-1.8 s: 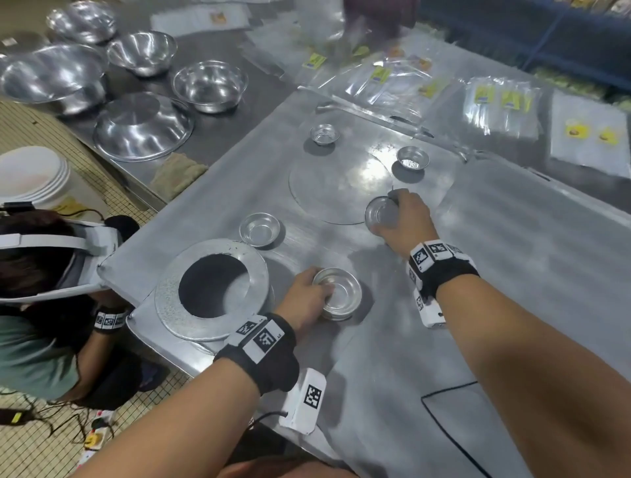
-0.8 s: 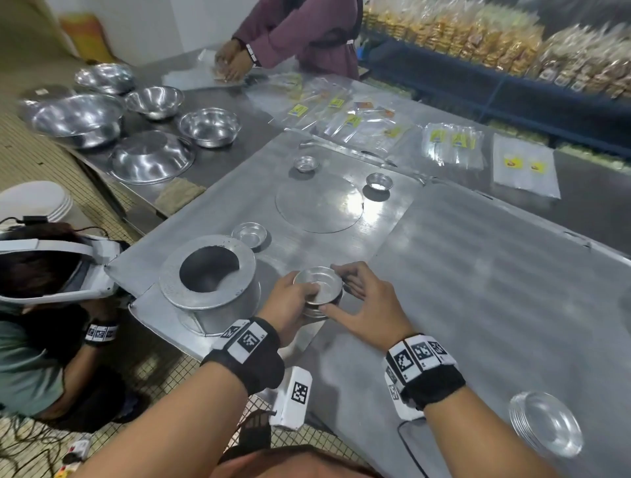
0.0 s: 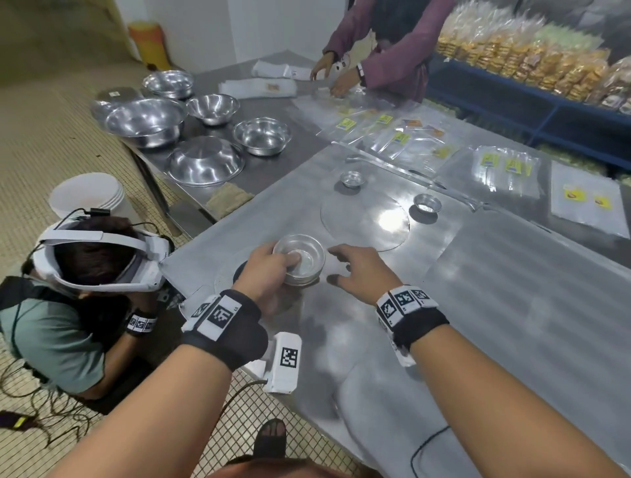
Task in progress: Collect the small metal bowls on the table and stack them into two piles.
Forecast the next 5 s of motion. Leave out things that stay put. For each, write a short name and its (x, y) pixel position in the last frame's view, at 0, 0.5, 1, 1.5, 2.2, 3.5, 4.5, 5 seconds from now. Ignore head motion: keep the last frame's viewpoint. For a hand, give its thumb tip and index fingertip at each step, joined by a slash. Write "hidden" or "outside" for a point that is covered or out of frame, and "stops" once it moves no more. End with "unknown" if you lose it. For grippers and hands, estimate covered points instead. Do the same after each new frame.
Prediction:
stack of small metal bowls: (300, 260) (256, 239) (268, 229) (323, 226) (382, 223) (376, 208) (363, 206) (345, 196)
small metal bowl: (296, 245) (296, 244) (308, 225) (350, 199) (384, 216) hidden hidden hidden
small metal bowl: (427, 204) (427, 204) (427, 204) (427, 204) (427, 204) (415, 193) (364, 204) hidden
left hand: (297, 259)/(301, 248) (250, 239)/(256, 229) (264, 230)/(271, 221) (326, 192)/(334, 210) (380, 218)/(389, 212) (377, 205)/(378, 201) (362, 201)/(364, 198) (340, 195)/(343, 189)
right hand: (328, 278)/(330, 250) (308, 247)/(319, 247) (330, 226)/(328, 224) (375, 198)/(373, 195) (405, 218)/(403, 215) (426, 195)/(426, 190) (370, 189)/(370, 192) (361, 178)/(370, 178)

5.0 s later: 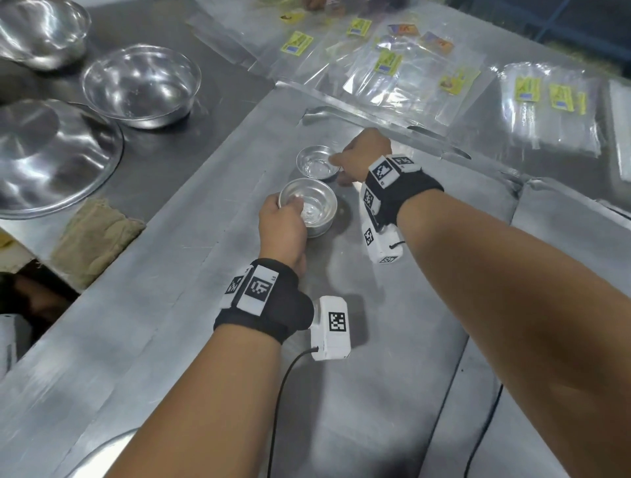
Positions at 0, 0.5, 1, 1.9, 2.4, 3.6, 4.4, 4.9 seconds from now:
stack of small metal bowls: (309, 207) (304, 206) (343, 192) outside outside outside outside outside
small metal bowl: (317, 163) (319, 148) (338, 171) hidden hidden hidden hidden hidden
left hand: (300, 205)/(303, 195) (298, 200)/(299, 192) (340, 170)/(336, 171) (512, 466)/(537, 461) outside outside outside outside
right hand: (333, 163)/(351, 165) (343, 154)/(341, 146) (379, 161)/(363, 161) outside/(567, 474) outside outside outside outside

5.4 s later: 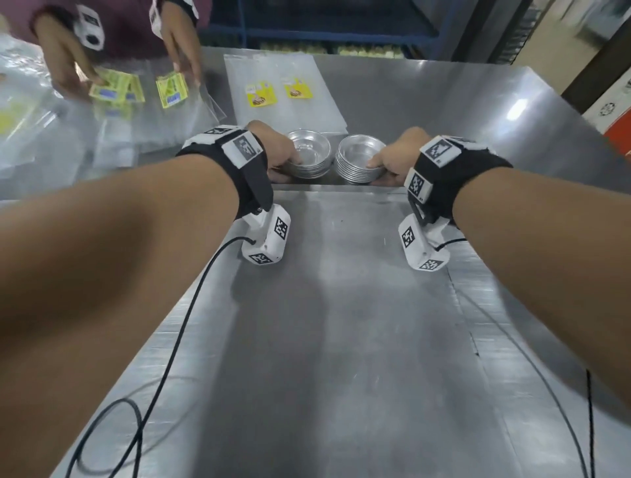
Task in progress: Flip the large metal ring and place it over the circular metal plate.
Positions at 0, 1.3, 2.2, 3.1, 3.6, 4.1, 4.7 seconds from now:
left hand: (303, 167)/(294, 157) outside unknown
right hand: (365, 168)/(373, 167) outside unknown

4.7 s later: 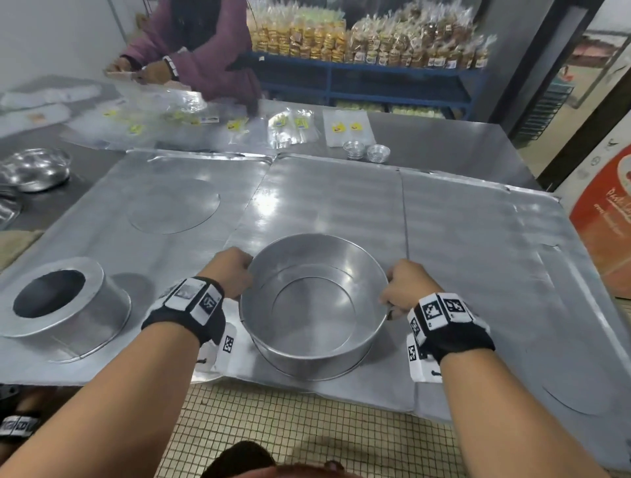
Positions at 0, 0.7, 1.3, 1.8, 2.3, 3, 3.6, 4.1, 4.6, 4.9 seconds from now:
large metal ring pan: (314, 304) (321, 315) (321, 315) (321, 315) (321, 315) (321, 315) (321, 315) (321, 315) (321, 315) (324, 309)
large round metal plate: (173, 205) (173, 205) (173, 205) (176, 210) (179, 162) (311, 204) (317, 276) (314, 285) (315, 295) (308, 310)
left hand: (244, 278)/(259, 280) (183, 196)/(179, 195) (162, 207)/(140, 203) (161, 207)/(135, 203) (161, 153)/(127, 150) (281, 176)/(247, 179) (294, 246)/(269, 236) (290, 248)/(275, 247) (285, 253)/(273, 256) (263, 247)/(254, 239)
right hand: (387, 296)/(383, 294) (256, 188)/(270, 183) (197, 194)/(208, 193) (204, 196)/(212, 198) (210, 141)/(228, 136) (351, 197)/(379, 187) (369, 282)/(384, 267) (365, 274)/(370, 257) (368, 289)/(365, 279) (378, 286)/(374, 264)

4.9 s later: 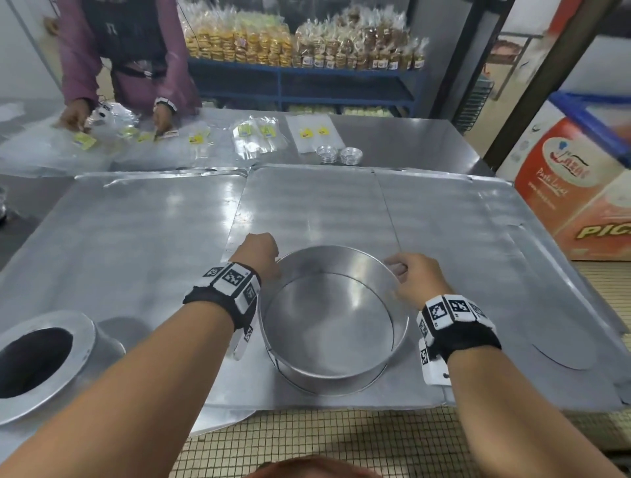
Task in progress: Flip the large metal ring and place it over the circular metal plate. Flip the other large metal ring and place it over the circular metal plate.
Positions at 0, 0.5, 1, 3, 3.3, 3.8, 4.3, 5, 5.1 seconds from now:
large metal ring pan: (333, 318) (346, 304) (403, 227) (454, 150) stops
large round metal plate: (328, 323) (337, 306) (415, 218) hidden hidden hidden hidden hidden hidden
left hand: (273, 267)/(261, 260) (278, 259)/(282, 261) (361, 195)/(374, 196) (448, 142)/(437, 149) (450, 155)/(446, 157) (383, 157)/(378, 153) (207, 249)/(198, 238) (11, 386)/outside (8, 379)/outside
right hand: (395, 288)/(386, 267) (413, 289)/(402, 277) (480, 223)/(475, 229) (486, 147)/(488, 150) (475, 155)/(484, 157) (416, 161)/(417, 163) (244, 237)/(244, 222) (68, 353)/(81, 344) (77, 344)/(87, 337)

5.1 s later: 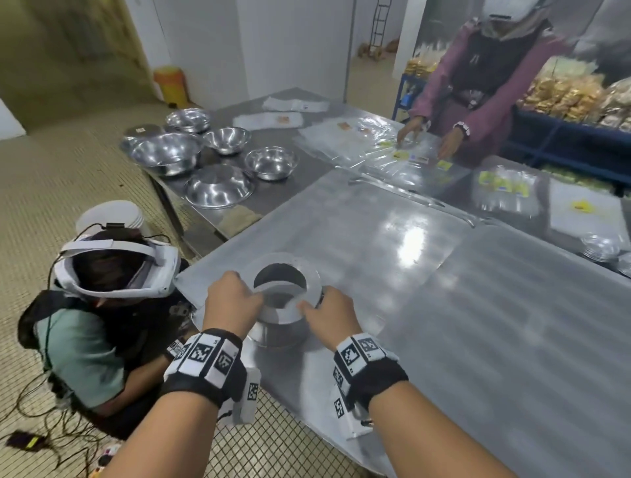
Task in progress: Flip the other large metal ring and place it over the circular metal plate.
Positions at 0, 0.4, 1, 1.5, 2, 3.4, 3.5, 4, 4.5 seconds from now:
smaller metal ring pan: (282, 297) (383, 282) outside outside outside outside stops
left hand: (258, 295)/(242, 288) (357, 287)/(344, 264) (621, 325)/(575, 350) outside outside outside outside outside outside
right hand: (301, 301)/(306, 299) (405, 289)/(422, 294) outside outside outside outside outside outside outside

